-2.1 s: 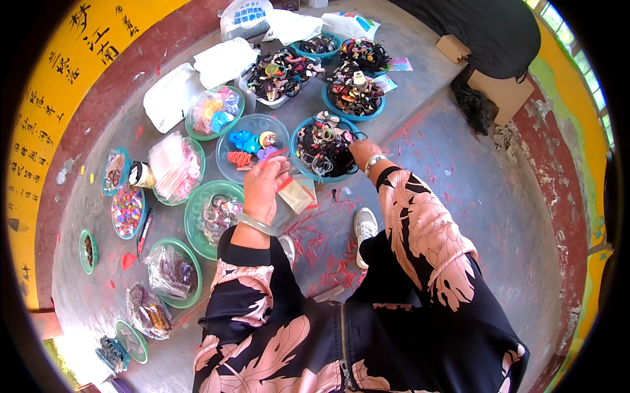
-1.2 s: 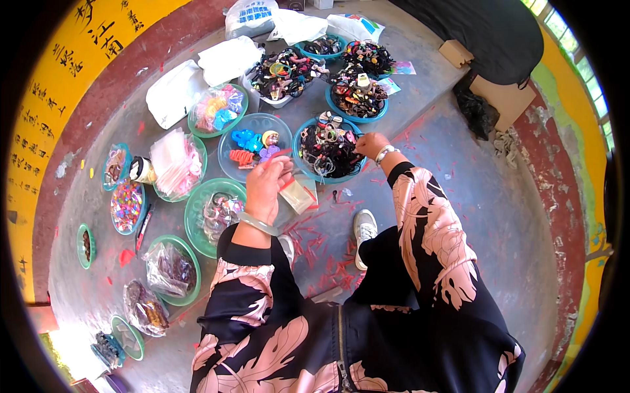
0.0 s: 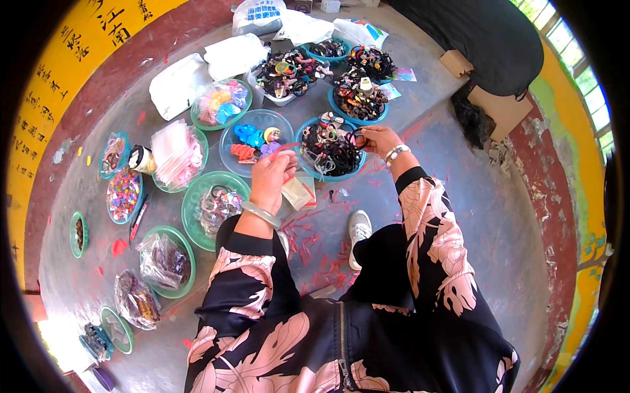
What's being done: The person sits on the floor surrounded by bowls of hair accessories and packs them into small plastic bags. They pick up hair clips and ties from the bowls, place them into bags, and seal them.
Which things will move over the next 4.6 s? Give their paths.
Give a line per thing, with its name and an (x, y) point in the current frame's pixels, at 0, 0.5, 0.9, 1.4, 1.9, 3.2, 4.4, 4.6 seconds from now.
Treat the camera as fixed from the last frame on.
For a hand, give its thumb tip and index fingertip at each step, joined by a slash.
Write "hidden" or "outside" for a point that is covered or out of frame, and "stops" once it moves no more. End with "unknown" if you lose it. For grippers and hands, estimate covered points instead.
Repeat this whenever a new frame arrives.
bunch of black hair ties with charms: (358, 139) (343, 136) (356, 143) (360, 142) (363, 126) (364, 143) (366, 150) (366, 151)
right hand: (363, 130)/(358, 132) (347, 127)/(342, 131) (358, 150)/(360, 144) (367, 145)/(368, 144) (364, 121)/(362, 118) (367, 143)/(370, 143) (362, 142)/(369, 142) (361, 154)/(370, 151)

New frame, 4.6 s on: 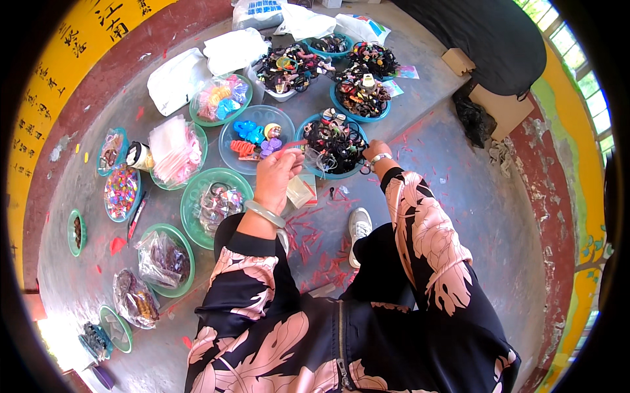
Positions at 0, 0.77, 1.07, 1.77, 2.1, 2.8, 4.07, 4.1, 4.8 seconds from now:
bunch of black hair ties with charms: (365, 148) (346, 119) (342, 129) hidden hidden (363, 120) (351, 146) stops
right hand: (360, 151)/(369, 148) (349, 115)/(348, 114) (348, 124)/(344, 122) (361, 148)/(359, 144) (366, 141)/(367, 139) (372, 105)/(367, 111) (351, 142)/(349, 147) (352, 142)/(350, 147) (351, 143)/(352, 142)

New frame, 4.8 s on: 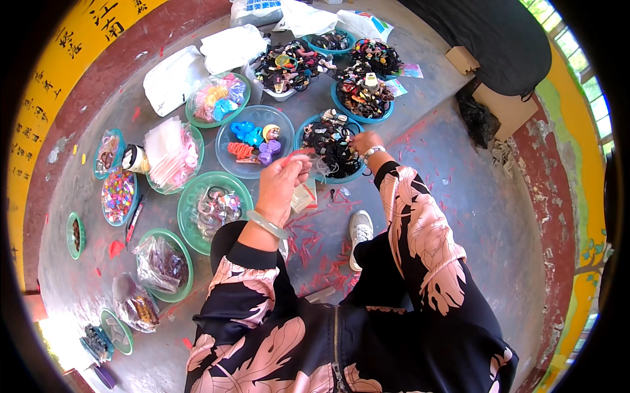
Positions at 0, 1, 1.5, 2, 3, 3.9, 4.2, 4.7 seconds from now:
small clear plastic bag with red strip: (310, 161) (305, 161) (305, 161) (306, 161) (299, 172) (315, 172) (311, 178) (319, 184)
bunch of black hair ties with charms: (350, 142) (351, 118) (354, 138) (363, 131) (324, 157) (352, 152) (341, 164) (331, 169)
left hand: (295, 161)/(303, 159) (293, 160)/(300, 158) (295, 160)/(302, 159) (294, 159)/(302, 157) (285, 167)/(295, 160) (304, 170)/(313, 168) (307, 172)/(312, 173) (314, 176)/(317, 177)
right hand: (350, 144)/(351, 143) (358, 113)/(359, 108) (358, 140)/(361, 139) (364, 133)/(357, 136) (326, 154)/(327, 149) (347, 155)/(346, 149) (337, 165)/(336, 162) (333, 173)/(334, 165)

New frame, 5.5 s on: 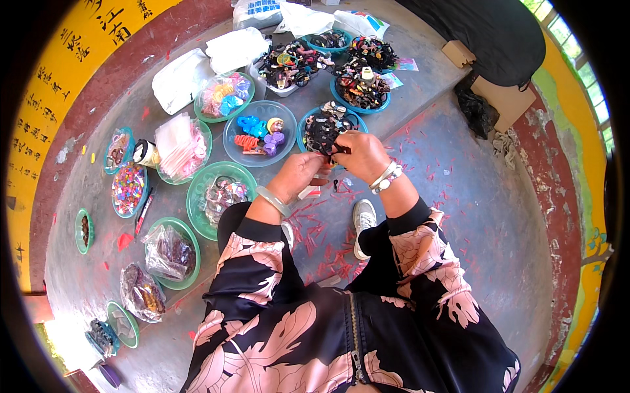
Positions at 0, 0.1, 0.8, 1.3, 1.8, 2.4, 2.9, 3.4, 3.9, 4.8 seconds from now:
small clear plastic bag with red strip: (329, 169) (328, 169) (329, 168) (328, 166) (328, 166) (320, 160) (319, 161) (318, 162) (329, 166) (339, 166)
bunch of black hair ties with charms: (335, 151) (334, 151) (327, 150) (323, 148) (325, 150) (321, 144) (322, 150) (321, 151) (330, 152) (339, 152)
left hand: (322, 157)/(330, 160) (321, 156)/(330, 160) (329, 166)/(334, 152) (329, 164)/(333, 148) (329, 163)/(333, 152) (322, 152)/(327, 148) (315, 147)/(322, 147) (315, 149)/(321, 148) (330, 160)/(331, 154) (338, 172)/(339, 163)
right hand: (337, 154)/(341, 150) (336, 154)/(342, 152) (338, 154)/(337, 148) (338, 152)/(335, 141) (339, 161)/(342, 151) (335, 159)/(330, 129) (334, 155)/(320, 128) (330, 153)/(319, 133) (333, 155)/(331, 126) (339, 165)/(331, 136)

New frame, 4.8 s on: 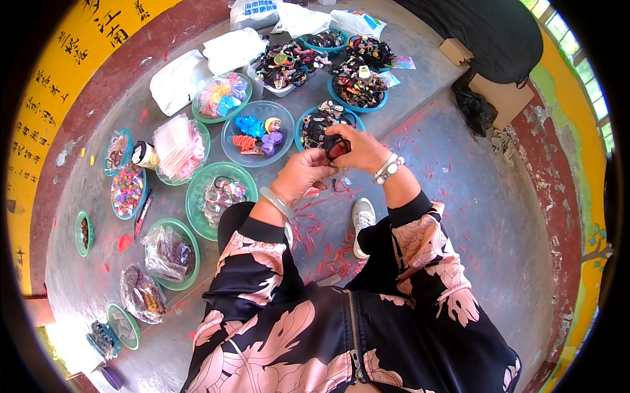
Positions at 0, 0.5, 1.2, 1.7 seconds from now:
right hand: (336, 163)/(328, 135) (337, 158)/(330, 142) (335, 164)/(333, 153) (342, 151)/(345, 152)

